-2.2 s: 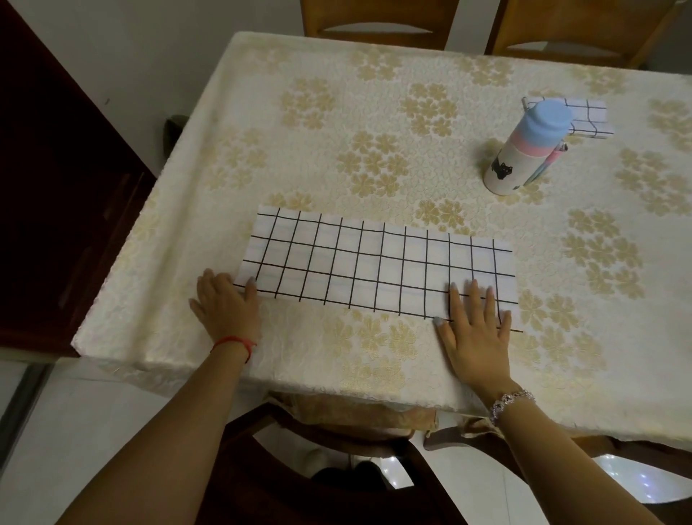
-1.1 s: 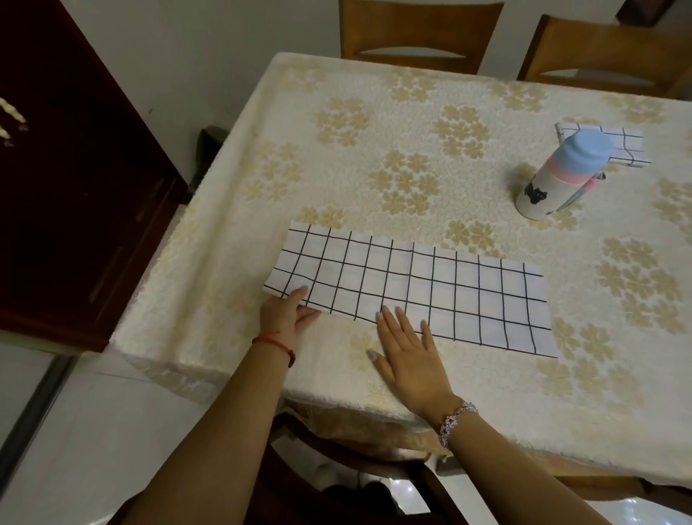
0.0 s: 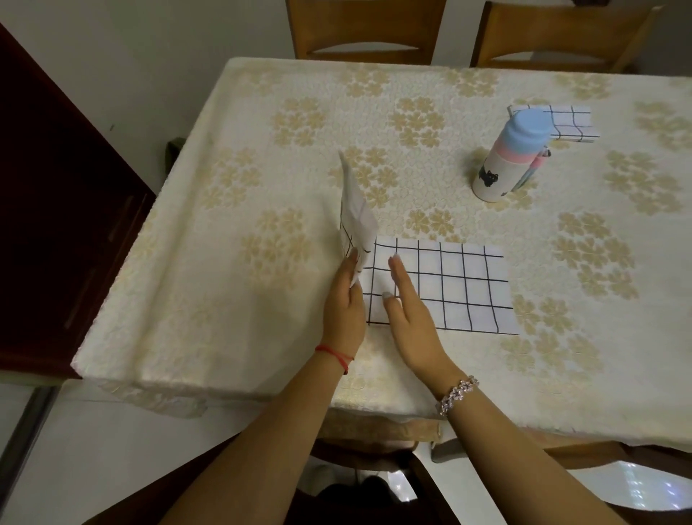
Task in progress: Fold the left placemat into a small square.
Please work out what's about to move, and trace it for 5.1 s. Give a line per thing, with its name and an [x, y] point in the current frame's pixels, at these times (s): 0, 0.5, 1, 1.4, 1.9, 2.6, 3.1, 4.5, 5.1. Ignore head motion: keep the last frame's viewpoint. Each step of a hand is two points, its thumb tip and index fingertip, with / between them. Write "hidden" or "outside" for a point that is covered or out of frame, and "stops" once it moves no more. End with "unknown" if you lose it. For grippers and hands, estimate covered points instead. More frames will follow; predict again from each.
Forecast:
white grid-patterned placemat: [416, 276] [428, 274] [426, 275] [437, 281] [449, 288] [446, 290] [444, 290] [442, 294] [441, 306]
left hand: [356, 281]/[354, 252] [392, 305]/[402, 263] [374, 317]/[396, 278] [375, 314]/[392, 277] [378, 316]/[392, 284] [401, 326]/[393, 294] [386, 309]/[386, 281] [378, 296]/[370, 302] [384, 311]/[387, 316]
right hand: [383, 290]/[392, 254] [466, 283]/[479, 261] [468, 294]/[468, 279] [502, 321]/[497, 306] [520, 339]/[507, 347] [470, 322]/[468, 307] [466, 330]/[485, 301] [463, 329]/[479, 296] [410, 364]/[419, 326]

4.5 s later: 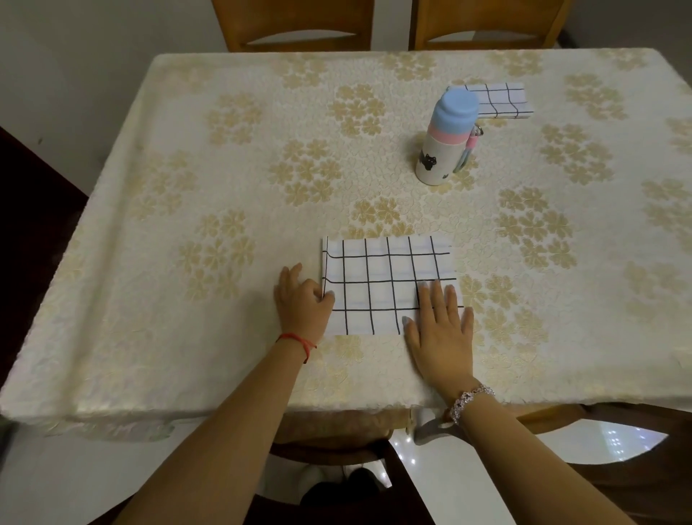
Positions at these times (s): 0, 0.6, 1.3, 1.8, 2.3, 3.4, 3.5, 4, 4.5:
white grid-patterned placemat: [389, 284] [387, 296] [332, 295] [346, 309] [357, 306] [360, 302] stops
left hand: [328, 292]/[321, 299] [331, 307]/[331, 313] [288, 349]/[281, 327] [290, 318]/[296, 301] [310, 300]/[313, 284] [349, 298]/[351, 267] [352, 297]/[356, 267] [349, 302]/[345, 271] [340, 303]/[327, 271]
right hand: [410, 317]/[425, 282] [364, 357]/[370, 318] [349, 351]/[331, 321] [382, 347]/[375, 362] [409, 322]/[406, 334] [364, 316]/[366, 289] [364, 314]/[370, 288] [370, 312]/[386, 282] [387, 316]/[400, 279]

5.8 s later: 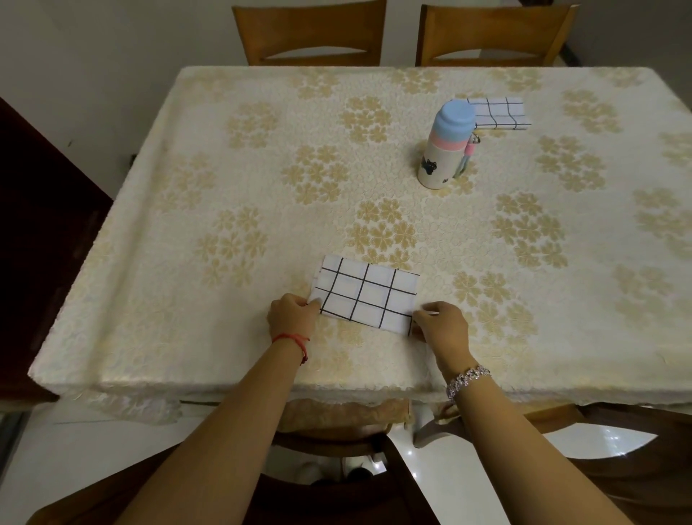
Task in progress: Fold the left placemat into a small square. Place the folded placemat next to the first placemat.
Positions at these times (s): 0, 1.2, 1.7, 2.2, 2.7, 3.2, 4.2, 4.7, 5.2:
white grid-patterned placemat: [364, 294] [375, 298] [427, 331] [583, 481] outside outside outside outside outside
left hand: [319, 299]/[317, 315] [332, 301]/[337, 292] [381, 309]/[391, 303] [504, 409]/[531, 408] outside outside outside outside outside
right hand: [414, 313]/[420, 309] [427, 309]/[418, 299] [492, 352]/[482, 339] outside outside outside outside outside outside

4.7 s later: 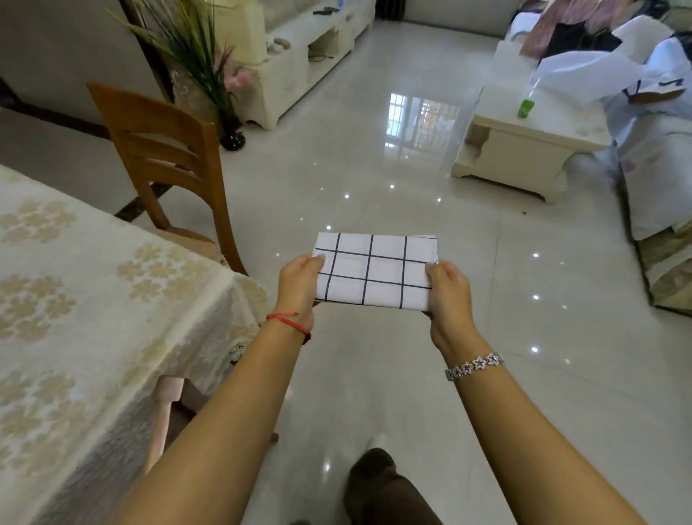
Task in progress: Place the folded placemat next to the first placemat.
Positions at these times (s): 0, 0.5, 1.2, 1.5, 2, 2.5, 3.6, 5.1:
white grid-patterned placemat: [375, 271] [376, 190] [315, 105] [297, 84] [271, 48] [218, 30] [70, 17] outside
left hand: [323, 257]/[328, 259] [331, 184]/[334, 173] [280, 102]/[281, 92] [265, 82]/[265, 73] [245, 49]/[243, 41] [194, 35]/[190, 24] [51, 28]/[46, 15] outside
right hand: [428, 269]/[422, 271] [417, 185]/[415, 186] [347, 96]/[338, 97] [326, 75]/[317, 75] [294, 37]/[287, 40] [238, 21]/[230, 19] [80, 6]/[72, 4] outside

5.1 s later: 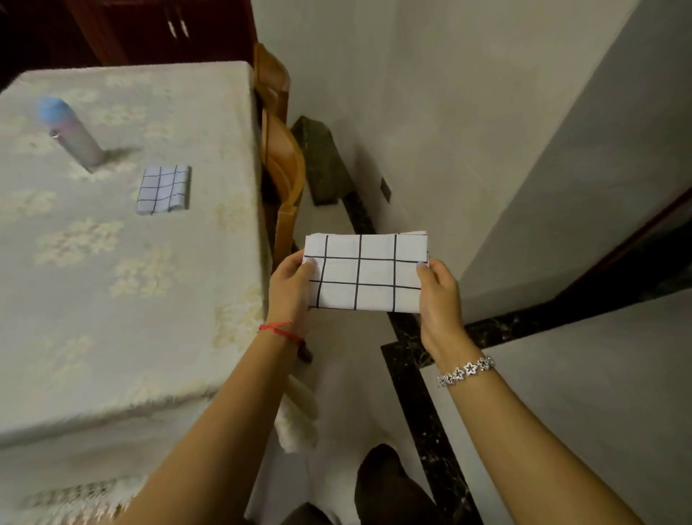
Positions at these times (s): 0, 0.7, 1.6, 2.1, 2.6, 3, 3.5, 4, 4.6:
white grid-patterned placemat: [365, 272] [264, 221] [155, 219] [147, 227] [145, 242] [147, 243] [149, 242] [151, 241] [156, 238]
left hand: [311, 259]/[318, 249] [207, 235]/[204, 225] [110, 243]/[103, 241] [124, 253]/[114, 255] [126, 272]/[123, 273] [129, 274]/[129, 273] [112, 261]/[95, 274] [121, 252]/[114, 261] [125, 250]/[120, 257]
right hand: [420, 262]/[408, 260] [304, 192]/[295, 192] [179, 184]/[177, 195] [162, 194]/[152, 195] [156, 207]/[144, 211] [156, 211]/[143, 212] [162, 193]/[149, 193] [182, 200]/[185, 207] [182, 203]/[183, 211]

